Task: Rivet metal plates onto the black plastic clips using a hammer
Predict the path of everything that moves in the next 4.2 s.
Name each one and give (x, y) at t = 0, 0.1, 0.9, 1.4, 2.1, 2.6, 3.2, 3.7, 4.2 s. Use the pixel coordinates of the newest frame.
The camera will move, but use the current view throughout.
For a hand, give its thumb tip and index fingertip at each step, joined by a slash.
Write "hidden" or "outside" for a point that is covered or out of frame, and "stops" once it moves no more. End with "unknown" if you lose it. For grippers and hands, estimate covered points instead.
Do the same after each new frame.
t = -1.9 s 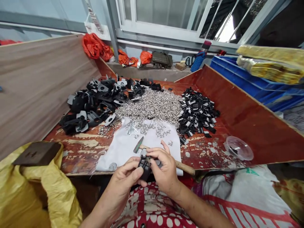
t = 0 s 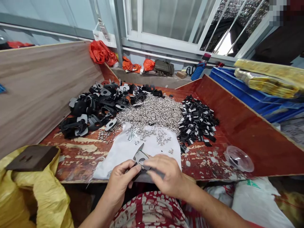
wooden-handled hammer with green head: (164, 166) (164, 166) (164, 166) (164, 166) (164, 166) (164, 166) (159, 164) (161, 170) (156, 173)
black plastic clip with grey holed plate: (140, 164) (140, 164) (124, 168) (118, 167) (126, 164) (127, 171) (124, 182) (105, 186) (121, 180)
left hand: (143, 164)/(135, 176) (141, 167)/(134, 177) (122, 172)/(119, 182) (105, 164)/(113, 170) (121, 170)/(122, 170) (126, 181)/(121, 173) (120, 180)/(126, 177) (103, 180)/(113, 176) (118, 177)/(127, 175)
right hand: (149, 171)/(140, 165) (150, 179)/(137, 168) (137, 137)/(136, 139) (141, 140)/(136, 143) (119, 187)/(119, 185) (125, 184)/(124, 184) (165, 170)/(160, 162) (170, 181)/(160, 165) (163, 183)/(153, 168)

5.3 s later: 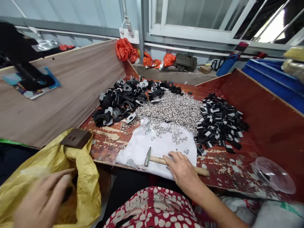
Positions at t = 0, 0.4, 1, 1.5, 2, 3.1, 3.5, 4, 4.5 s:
white work cloth: (159, 147) (161, 148) (164, 137) (165, 134) (167, 134) (165, 133) (165, 129) (163, 126) (170, 125)
left hand: (67, 176)/(74, 173) (133, 131)/(133, 132) (146, 122)/(149, 120) (153, 116)/(152, 113) (156, 118)/(153, 118) (149, 115)/(150, 116) (150, 115)/(152, 116) unknown
right hand: (170, 166)/(163, 158) (198, 152)/(194, 156) (164, 127)/(157, 121) (170, 114)/(162, 113) (168, 121)/(166, 122) (160, 121)/(162, 124) (160, 120)/(160, 122) (156, 128)/(159, 126) (159, 126)/(161, 129)

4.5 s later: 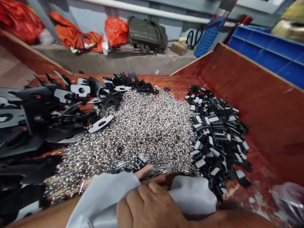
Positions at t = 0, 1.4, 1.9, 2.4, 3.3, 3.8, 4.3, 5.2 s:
white work cloth: (145, 206) outside outside (153, 211) outside outside outside outside
right hand: (119, 208)/(127, 209) (120, 218)/(123, 208) (122, 224)/(131, 204) (129, 214)/(140, 195) outside/(126, 214) (123, 225)/(124, 204) (138, 193)/(139, 181) (235, 200)/(216, 193)

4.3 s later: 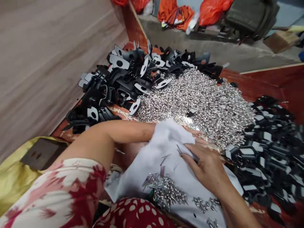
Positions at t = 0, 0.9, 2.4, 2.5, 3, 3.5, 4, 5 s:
white work cloth: (170, 179) (149, 162) (142, 149) (143, 149) (141, 160) (145, 161) (144, 164) (147, 168)
left hand: (199, 148)/(204, 140) (200, 165)/(203, 156) (249, 177)/(232, 171) (244, 172)/(227, 166) (234, 162)/(219, 151) (170, 151)/(171, 144) (171, 138)/(162, 140) (133, 154)/(131, 137)
right hand: (185, 154)/(182, 148) (288, 203)/(263, 191) (210, 151)/(210, 147) (211, 147)/(210, 142) (228, 152)/(218, 141) (190, 158)/(195, 154) (190, 144)/(187, 147) (227, 183)/(219, 176)

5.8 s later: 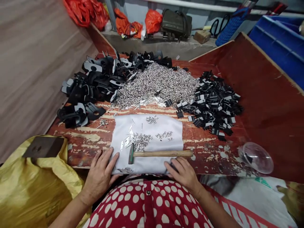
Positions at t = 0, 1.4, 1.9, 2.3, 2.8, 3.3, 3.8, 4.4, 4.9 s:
black plastic clip with grey holed plate: hidden hidden (135, 83) (135, 83) (131, 81) (127, 119) (124, 140) (128, 144) (126, 147)
left hand: (119, 168)/(120, 153) (115, 113)/(118, 109) unknown
right hand: (169, 171)/(165, 164) (178, 130)/(176, 134) (157, 52)/(159, 50) (148, 65)/(149, 63) (133, 79)/(130, 78) (130, 121)/(123, 118) (162, 93)/(159, 90) (163, 101)/(159, 99) (164, 100)/(156, 97)

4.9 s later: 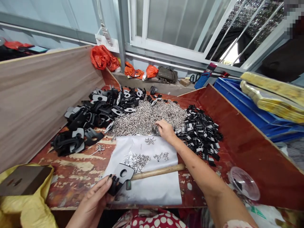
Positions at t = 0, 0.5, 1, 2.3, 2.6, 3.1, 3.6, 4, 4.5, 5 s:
black plastic clip with grey holed plate: (120, 178) (128, 177) (131, 173) (137, 172) (133, 173) (132, 168) (131, 172) (127, 173) (128, 180) (127, 184)
small black plastic clip lever: (156, 129) (152, 132) (162, 142) (138, 178) (133, 178) (135, 177) hidden hidden hidden hidden
left hand: (117, 180)/(115, 176) (122, 179)/(124, 175) (129, 177)/(128, 174) (139, 180)/(139, 183) (134, 181)/(133, 184) (139, 184)/(137, 182) (137, 180)/(126, 194) (121, 175)/(116, 184) (122, 175)/(123, 180) (120, 193)/(119, 198)
right hand: (161, 127)/(154, 125) (153, 132)/(152, 131) (164, 144)/(160, 142) (157, 166)/(151, 165) (161, 142)/(159, 143) (155, 160)/(152, 163) (143, 156)/(140, 158) (142, 146)/(140, 150) (130, 178)/(129, 182) (125, 204)/(121, 209)

